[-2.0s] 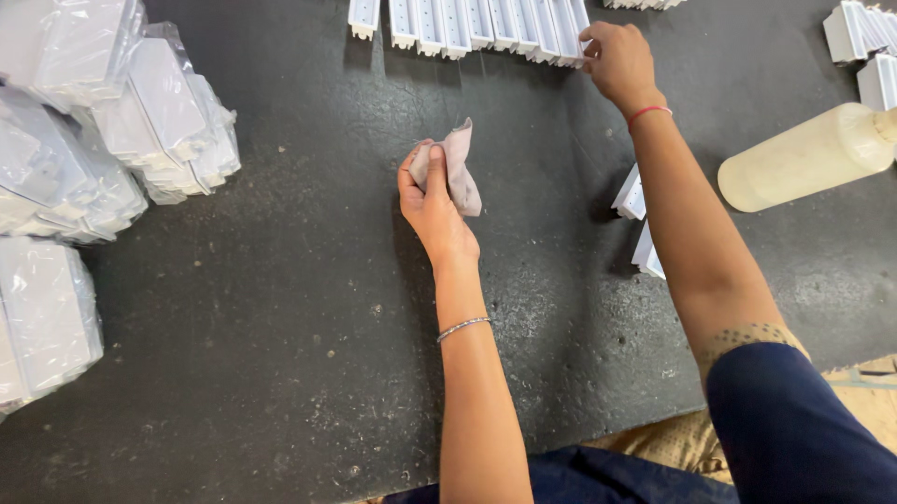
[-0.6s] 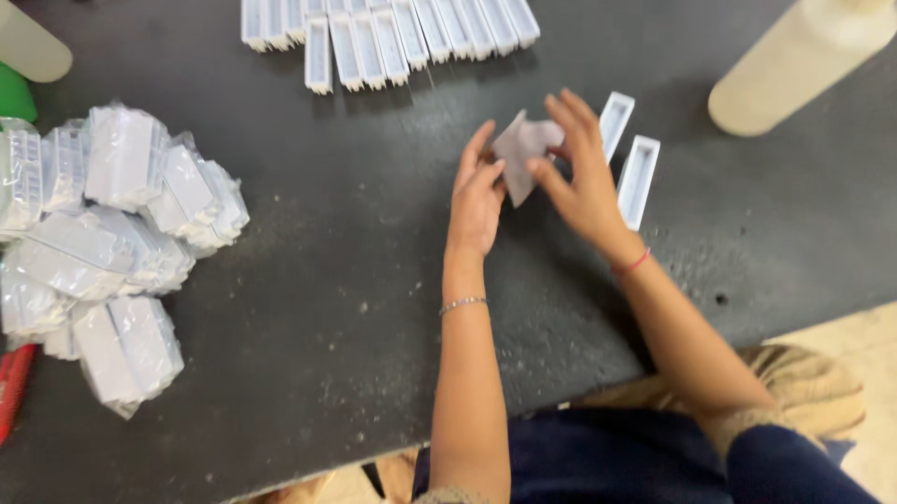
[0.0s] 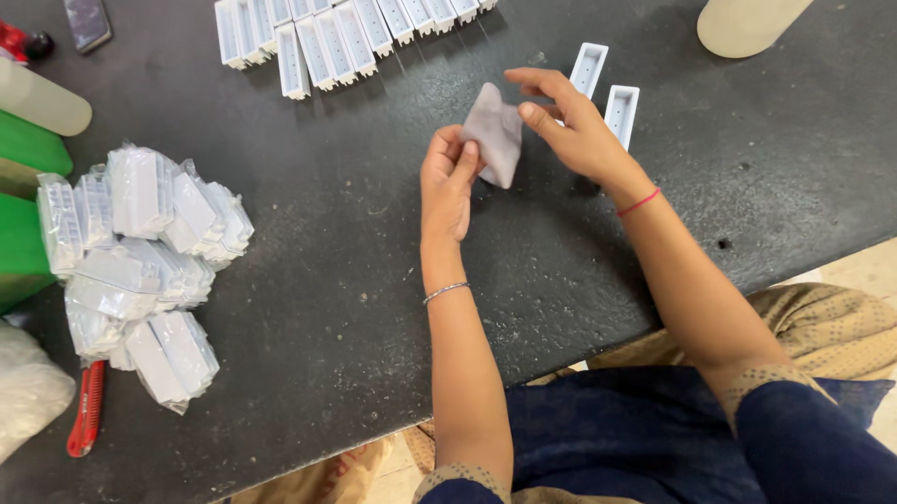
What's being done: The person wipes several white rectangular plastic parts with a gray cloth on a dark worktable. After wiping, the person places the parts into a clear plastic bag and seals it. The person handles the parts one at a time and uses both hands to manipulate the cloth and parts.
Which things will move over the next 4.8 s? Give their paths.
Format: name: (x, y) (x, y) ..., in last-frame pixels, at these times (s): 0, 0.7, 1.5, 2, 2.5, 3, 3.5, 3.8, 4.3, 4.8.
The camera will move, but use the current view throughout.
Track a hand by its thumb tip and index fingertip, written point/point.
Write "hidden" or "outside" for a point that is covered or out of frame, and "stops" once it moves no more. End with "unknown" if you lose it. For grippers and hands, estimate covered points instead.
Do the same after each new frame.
gray cloth: (493, 134) (495, 129) (496, 134) (498, 131) (486, 148) (480, 150) (466, 169) (445, 171) (535, 71) (619, 16)
white rectangular plastic part: (584, 76) (584, 76) (584, 76) (584, 76) (584, 76) (584, 76) (584, 76) (584, 76) (584, 76) (569, 87)
left hand: (474, 142)/(474, 132) (471, 141)/(468, 135) (459, 138)/(464, 130) (476, 140)/(483, 129) (465, 137)/(471, 128) (458, 138)/(460, 131) (433, 141)/(449, 125) (429, 145)/(448, 120) (510, 143)/(472, 117) (557, 108)/(533, 104)
right hand: (522, 114)/(511, 79) (518, 111)/(512, 120) (512, 113)/(517, 121) (512, 114)/(518, 111) (504, 134)/(498, 93) (501, 135)/(481, 115) (475, 164)/(451, 132) (458, 184)/(439, 142) (536, 80)/(535, 38) (624, 14)/outside

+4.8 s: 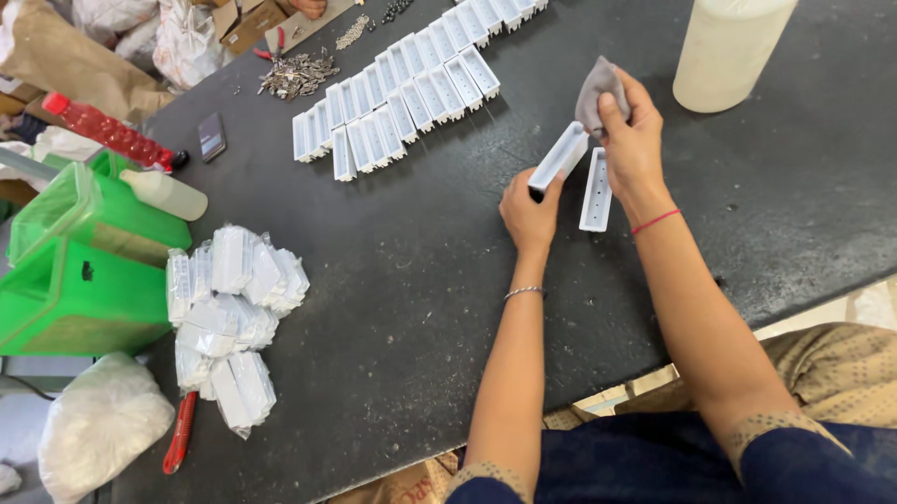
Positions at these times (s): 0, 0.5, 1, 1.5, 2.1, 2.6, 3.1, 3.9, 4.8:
gray cloth: (598, 95) (556, 133) (512, 160) (492, 216) (520, 169) (504, 283) (523, 270) (507, 206) (489, 200)
white rectangular plastic part: (558, 157) (479, 208) (496, 207) (492, 206) (508, 213) (449, 214) (451, 212) (469, 203) (488, 216)
left hand: (559, 173)/(539, 170) (453, 191)/(482, 182) (478, 181)/(497, 168) (473, 184)/(487, 166) (495, 180)/(513, 166) (430, 195)/(454, 186) (430, 194)/(456, 189) (448, 188)/(456, 164) (469, 184)/(482, 155)
right hand: (601, 94)/(605, 65) (561, 131)/(555, 105) (523, 166)/(515, 142) (514, 219)/(487, 219) (539, 175)/(516, 163) (528, 273)/(492, 282) (536, 263)/(511, 267) (512, 208)/(497, 190) (508, 219)/(484, 201)

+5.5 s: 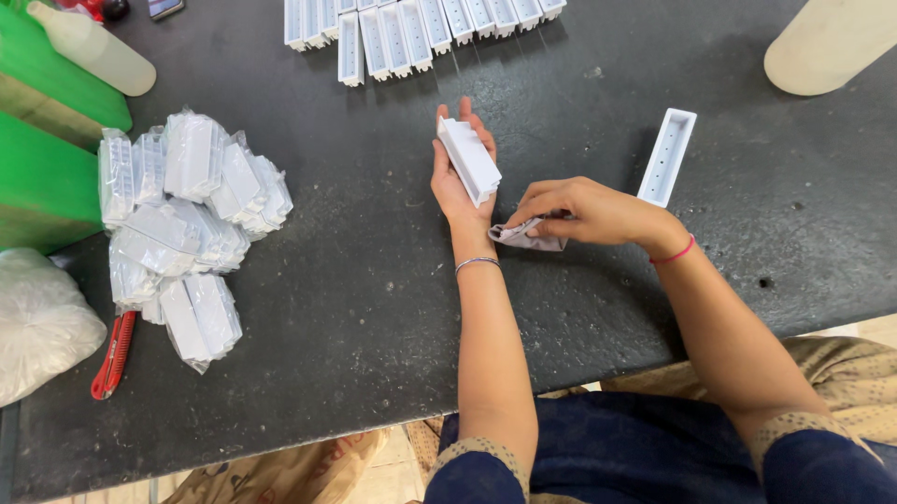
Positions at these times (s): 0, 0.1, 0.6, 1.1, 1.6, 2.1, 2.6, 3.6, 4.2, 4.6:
gray cloth: (527, 235) (527, 237) (528, 232) (530, 230) (574, 126) (576, 113) (549, 175) (537, 194) (627, 71) (590, 1)
white rectangular plastic part: (468, 160) (469, 156) (456, 154) (465, 145) (529, 140) (563, 146) (440, 145) (514, 133) (613, 23) outside
left hand: (430, 138)/(440, 103) (428, 140)/(439, 105) (410, 149)/(448, 111) (432, 134)/(449, 109) (489, 121)/(508, 96) (547, 124)/(549, 91) (394, 153)/(404, 115) (478, 122)/(514, 109) (507, 116)/(527, 106) (510, 116)/(530, 108)
right hand: (540, 234)/(508, 226) (541, 236)/(509, 226) (539, 232)/(513, 223) (541, 233)/(514, 221) (584, 134)/(577, 108) (582, 132)/(575, 101) (558, 181)/(542, 161) (540, 198)/(529, 173) (628, 63)/(625, 45) outside

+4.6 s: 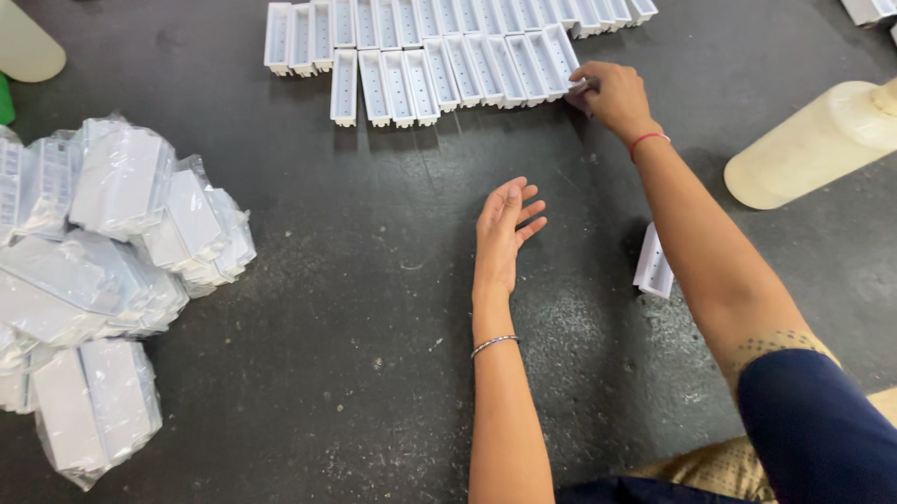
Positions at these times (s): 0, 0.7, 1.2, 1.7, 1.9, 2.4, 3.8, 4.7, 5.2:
gray cloth: (582, 95) (709, 169) (631, 161) (621, 160) (615, 159) (610, 164) (530, 230) (543, 247) (574, 192)
white rectangular plastic part: (655, 260) (655, 260) (615, 234) (609, 245) (606, 251) (536, 220) (515, 219) (504, 213) (535, 220)
left hand: (512, 188)/(522, 180) (558, 197)/(558, 182) (597, 228)/(610, 211) (590, 225)/(589, 206) (587, 217)/(592, 211) (503, 188)/(524, 192) (494, 188)/(491, 165) (465, 186)/(472, 166) (501, 186)/(512, 179)
right hand: (572, 81)/(566, 66) (706, 166)/(716, 144) (643, 160)/(650, 145) (632, 166)/(638, 150) (626, 167)/(631, 150) (620, 168)/(624, 150) (539, 240)/(520, 222) (540, 249)/(523, 233) (575, 199)/(572, 176)

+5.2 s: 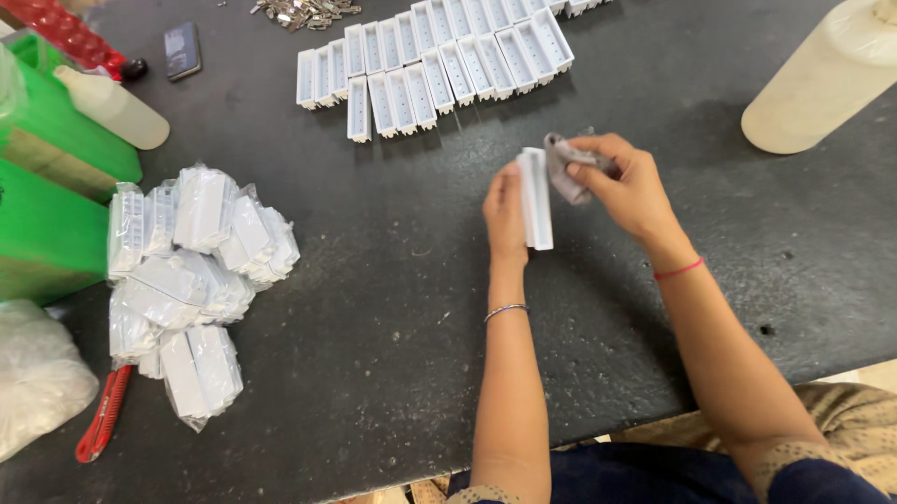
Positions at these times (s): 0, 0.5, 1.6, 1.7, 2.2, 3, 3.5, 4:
gray cloth: (570, 165) (540, 215) (581, 158) (583, 156) (589, 151) (528, 167) (515, 232) (524, 207)
white rectangular plastic part: (534, 197) (523, 198) (514, 194) (514, 195) (531, 204) (532, 213) (475, 206) (496, 201)
left hand: (510, 171)/(523, 163) (500, 170)/(506, 158) (497, 179)/(509, 160) (497, 178)/(512, 158) (492, 171)/(520, 141) (505, 177)/(531, 164) (434, 193)/(446, 164) (451, 183)/(477, 151)
right hand: (572, 172)/(566, 150) (545, 219)/(526, 205) (593, 161)/(582, 138) (596, 158)/(586, 136) (599, 150)/(594, 130) (539, 207)/(524, 159) (537, 245)/(503, 232) (537, 221)/(514, 195)

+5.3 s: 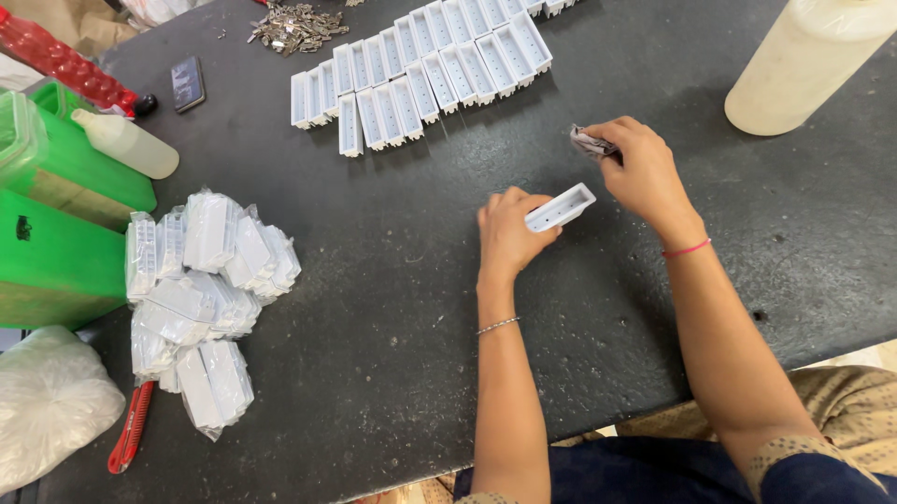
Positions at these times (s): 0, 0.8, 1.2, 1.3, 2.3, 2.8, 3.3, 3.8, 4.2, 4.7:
gray cloth: (590, 144) (563, 165) (557, 165) (554, 163) (537, 154) (514, 274) (528, 237) (597, 167) (616, 120) (573, 64)
white rectangular plastic part: (559, 209) (515, 193) (537, 197) (532, 197) (534, 208) (473, 205) (480, 196) (565, 145) (593, 89) (557, 35)
left hand: (556, 232)/(554, 203) (491, 185)/(494, 175) (522, 178)/(522, 168) (515, 176)/(517, 161) (511, 179)/(529, 160) (444, 188)/(452, 164) (452, 187)/(448, 166) (502, 174)/(500, 156) (496, 176)/(503, 162) (492, 178)/(504, 164)
right hand: (605, 155)/(587, 134) (563, 176)/(560, 153) (548, 180)/(543, 151) (544, 180)/(539, 152) (554, 179)/(532, 151) (534, 269)/(506, 270) (541, 246)/(512, 218) (593, 177)/(597, 152) (614, 119)/(615, 98) (572, 54)/(568, 7)

